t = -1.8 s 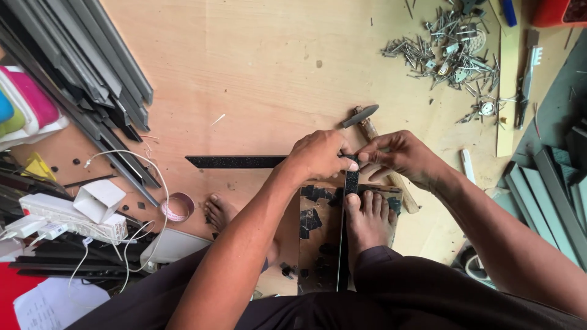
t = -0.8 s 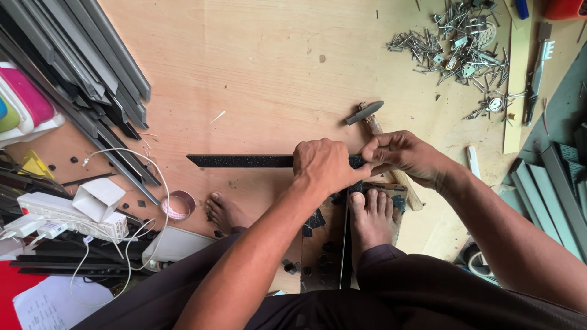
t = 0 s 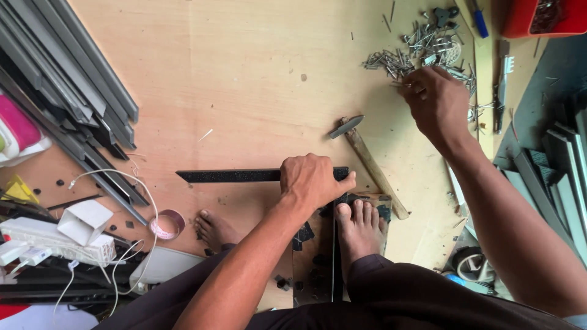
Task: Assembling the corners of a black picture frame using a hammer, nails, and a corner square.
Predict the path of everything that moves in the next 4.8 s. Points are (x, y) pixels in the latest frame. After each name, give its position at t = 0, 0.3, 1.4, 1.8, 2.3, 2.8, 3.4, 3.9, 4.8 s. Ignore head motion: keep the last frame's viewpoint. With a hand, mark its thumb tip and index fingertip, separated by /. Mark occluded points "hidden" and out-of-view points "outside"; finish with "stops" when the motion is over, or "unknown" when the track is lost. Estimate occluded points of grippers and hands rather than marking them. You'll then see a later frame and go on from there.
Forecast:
wooden-handled hammer: (371, 165) (371, 165) (371, 165) (371, 165) (371, 165) (371, 165) (371, 165) (371, 165) (399, 126)
left hand: (353, 174)/(320, 183) (352, 175)/(318, 185) (357, 176)/(321, 187) (358, 176)/(323, 186) (357, 175)/(323, 187) (355, 175)/(322, 186) (352, 179)/(319, 185) (359, 188)/(318, 186) (347, 171)/(322, 181)
right hand: (401, 87)/(406, 81) (399, 96)/(400, 99) (562, 92)/(558, 94) (519, 107)/(517, 109) (499, 111)/(502, 115) (485, 122)/(481, 103) (340, 160)/(340, 162) (338, 162)/(337, 160) (416, 145)/(407, 134)

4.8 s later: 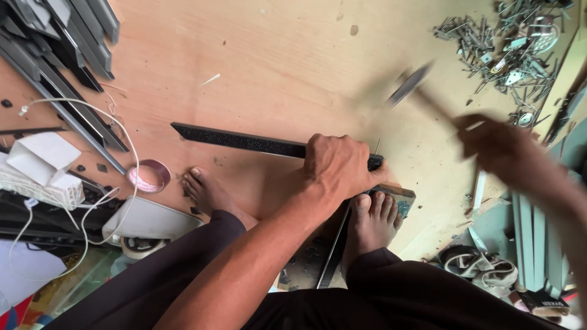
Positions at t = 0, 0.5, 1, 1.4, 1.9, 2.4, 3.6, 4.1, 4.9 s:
wooden-handled hammer: (449, 119) (466, 108) (485, 96) (449, 160) (461, 137) (434, 122) (407, 139) stops
short black frame strip: (275, 147) (266, 151) (272, 155) (271, 163) (276, 159) (272, 168) outside hidden hidden
long black frame strip: (338, 245) (338, 245) (338, 245) (338, 245) (338, 245) (341, 217) outside outside outside
left hand: (385, 161)/(351, 167) (387, 166)/(348, 175) (386, 167)/(353, 173) (388, 171)/(353, 186) (388, 165)/(354, 178) (374, 170)/(354, 174) (254, 40)/(234, 39) outside outside

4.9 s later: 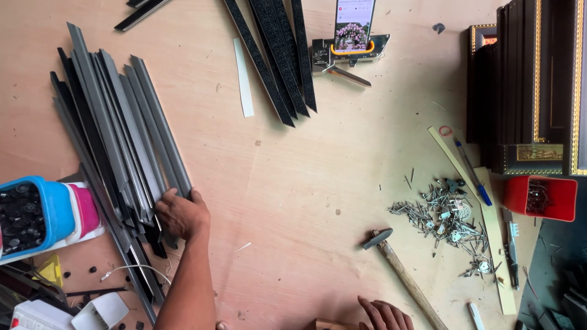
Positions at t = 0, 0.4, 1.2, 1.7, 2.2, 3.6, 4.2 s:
short black frame strip: hidden hidden outside (533, 322) outside (503, 273) (326, 260)
long black frame strip: (151, 138) (160, 147) hidden hidden outside outside outside
long gray-backed frame strip: (163, 128) (169, 140) (193, 156) stops
left hand: (197, 192)/(172, 192) (198, 195)/(186, 206) (410, 328)/(411, 297) (398, 318)/(403, 306) outside (474, 314)/(470, 294) (340, 232)/(333, 190)
right hand: (362, 320)/(362, 294) (364, 319)/(364, 290) (586, 314)/outside outside (573, 322)/outside outside/(496, 329) (575, 305)/(489, 300)

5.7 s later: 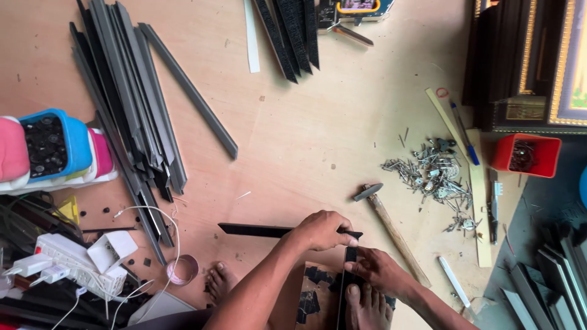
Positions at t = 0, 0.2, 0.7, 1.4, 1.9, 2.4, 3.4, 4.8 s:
long black frame strip: (346, 303) (344, 301) (338, 315) stops
left hand: (354, 247)/(348, 234) (355, 243)/(348, 238) (353, 248)/(348, 238) (347, 267)/(337, 243) (361, 249)/(332, 246) (363, 246)/(332, 249) (364, 249)/(332, 249) (365, 258)/(334, 256)
right hand: (345, 266)/(345, 259) (344, 266)/(349, 263) (362, 237)/(356, 241) (364, 237)/(359, 241) (363, 232)/(358, 235) (392, 172)/(393, 170) (426, 211)/(421, 205) (351, 238)/(350, 239)

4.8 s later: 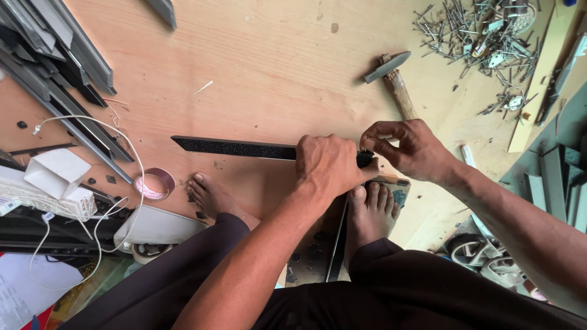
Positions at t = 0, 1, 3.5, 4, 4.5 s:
wooden-handled hammer: (406, 112) (406, 112) hidden (466, 91) (506, 241)
short black frame strip: (271, 150) (280, 154) (277, 142) (258, 153) (231, 287)
left hand: (380, 169)/(341, 167) (379, 174)/(339, 169) (383, 175)/(348, 175) (373, 164)/(338, 173) (358, 184)/(324, 179)
right hand: (364, 146)/(362, 147) (367, 160)/(367, 156) unknown

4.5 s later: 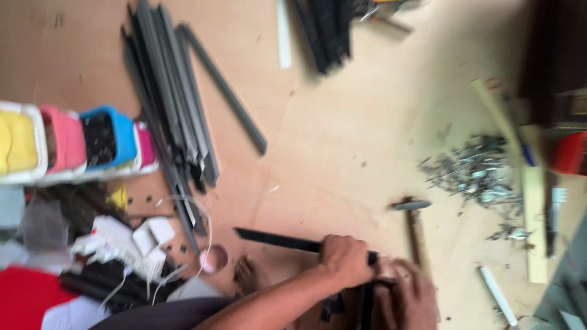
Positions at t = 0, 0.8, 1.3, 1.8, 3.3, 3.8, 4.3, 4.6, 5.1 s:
short black frame strip: (305, 245) outside outside outside stops
long black frame strip: (366, 307) (302, 57) (288, 19) stops
long gray-backed frame strip: (225, 89) (225, 89) (210, 70) (320, 144) hidden (431, 220) (377, 261) (372, 262) (371, 280)
short black frame strip: hidden hidden hidden hidden (581, 279) (356, 148) (319, 178) (324, 169) (315, 196)
left hand: (384, 268)/(356, 262) (319, 142)/(300, 132) (260, 117)/(232, 113) (328, 179)/(331, 183) outside (359, 151)/(367, 125) (382, 145)/(373, 164) (410, 162)/(383, 163) (391, 220)/(391, 208)
right hand: (385, 286)/(401, 258) (374, 284)/(382, 262) (380, 283)/(383, 267) (411, 252)/(409, 237) outside (420, 230)/(399, 230) (383, 237)/(375, 237) (382, 231)/(377, 226) (370, 262)/(375, 246)

